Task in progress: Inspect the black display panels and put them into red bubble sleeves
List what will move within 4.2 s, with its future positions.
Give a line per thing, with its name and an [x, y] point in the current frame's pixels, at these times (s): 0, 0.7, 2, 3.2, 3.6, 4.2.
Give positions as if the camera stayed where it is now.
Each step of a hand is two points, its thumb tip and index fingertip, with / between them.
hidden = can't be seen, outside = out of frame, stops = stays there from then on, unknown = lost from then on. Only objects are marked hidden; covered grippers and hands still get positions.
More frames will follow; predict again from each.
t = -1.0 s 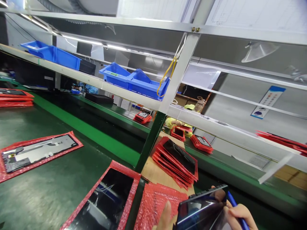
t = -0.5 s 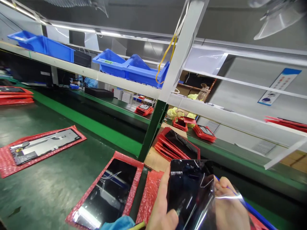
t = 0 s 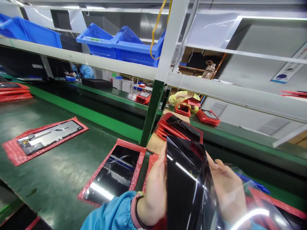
black display panel: [189, 188] [195, 207] outside [137, 195] [131, 186] [124, 176]
red bubble sleeve: [150, 176] [150, 176] outside [132, 195] [128, 187] [124, 178]
blue pen: [249, 182] [233, 183] [210, 193] [227, 217] [220, 211] outside
left hand: [162, 154]/[170, 138] [165, 160]/[167, 148] [156, 209]/[152, 201] [129, 159]/[133, 154] unknown
right hand: [216, 163]/[220, 165] [207, 169]/[213, 166] [199, 184]/[200, 175] [225, 202]/[214, 192] [220, 203]/[211, 189] [228, 222]/[223, 219]

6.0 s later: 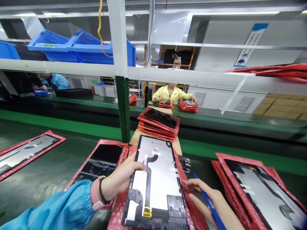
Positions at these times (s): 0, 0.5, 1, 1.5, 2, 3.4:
black display panel: [155, 183] [153, 142] [167, 155] [173, 151] [173, 151] [147, 151]
blue pen: [210, 204] [224, 183] [207, 164] [204, 174] hidden [206, 174]
left hand: [149, 170]/[150, 155] [142, 144]/[144, 134] [156, 160]/[165, 156] [151, 153]/[155, 155] [136, 128]/[137, 129] [117, 126]/[117, 129]
right hand: [190, 193]/[185, 186] [196, 159]/[190, 148] [192, 154]/[176, 142] [190, 165]/[181, 148] unknown

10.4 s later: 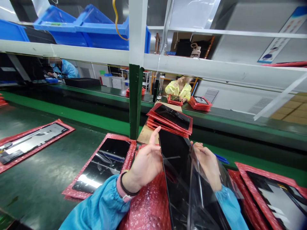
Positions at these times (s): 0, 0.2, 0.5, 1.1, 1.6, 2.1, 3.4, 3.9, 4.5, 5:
black display panel: [186, 183] [187, 184] [185, 186] [166, 206] [151, 210] [98, 170] [106, 163] stops
red bubble sleeve: [151, 203] [151, 203] [151, 203] [164, 205] [149, 211] [98, 174] [106, 165] stops
blue pen: [218, 158] [217, 158] [216, 157] [187, 158] [213, 167] [211, 184] [209, 179] [214, 184] [238, 196] [243, 227]
left hand: [162, 148]/[161, 126] [162, 147]/[162, 126] [160, 148]/[159, 129] [137, 186]/[131, 193] [140, 185]/[146, 165] [96, 159]/[100, 146] [124, 150]/[122, 141] unknown

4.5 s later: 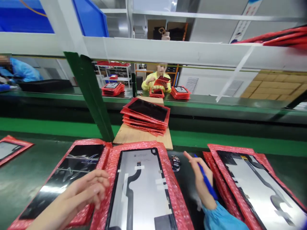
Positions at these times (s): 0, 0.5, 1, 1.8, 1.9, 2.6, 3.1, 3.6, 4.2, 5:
black display panel: [141, 192] [141, 192] [141, 192] [140, 196] [140, 194] [139, 191] [139, 191] [139, 191] [139, 192] [140, 182]
blue pen: [205, 178] [201, 214] [198, 214] [191, 170] [189, 169] [185, 167] [184, 167] [184, 165] [182, 166] [209, 169]
left hand: [101, 184]/[107, 178] [104, 198]/[112, 181] [104, 186]/[106, 177] [128, 188]/[133, 178] [127, 188]/[132, 177] [128, 189]/[132, 176] [129, 187]/[132, 174] [129, 188]/[131, 172] [129, 188]/[131, 173] [127, 179]/[128, 158]
right hand: [191, 161]/[189, 165] [157, 205]/[173, 219] [161, 199]/[170, 212] [176, 165]/[175, 158] [176, 164]/[175, 158] [175, 160]/[171, 154] [176, 160]/[172, 154] [175, 159]/[171, 154] [174, 158]/[171, 153] [193, 150]/[189, 153]

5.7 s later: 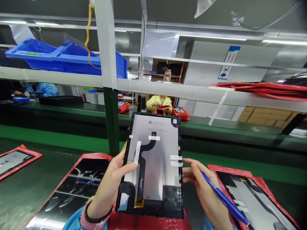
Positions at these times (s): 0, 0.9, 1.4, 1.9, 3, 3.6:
black display panel: [153, 165] [160, 169] [161, 164] [152, 161] [129, 167] [136, 180]
blue pen: [224, 199] [201, 181] [198, 194] [192, 199] [188, 202] [195, 204]
left hand: [139, 161]/[135, 141] [138, 166]/[151, 165] [140, 164]/[143, 167] [116, 144]/[118, 144] [99, 139]/[101, 139] [113, 150]/[114, 153]
right hand: [191, 163]/[182, 161] [187, 168]/[174, 165] [182, 180]/[173, 162] [175, 184]/[168, 164] [166, 189]/[166, 174] [168, 186]/[166, 175]

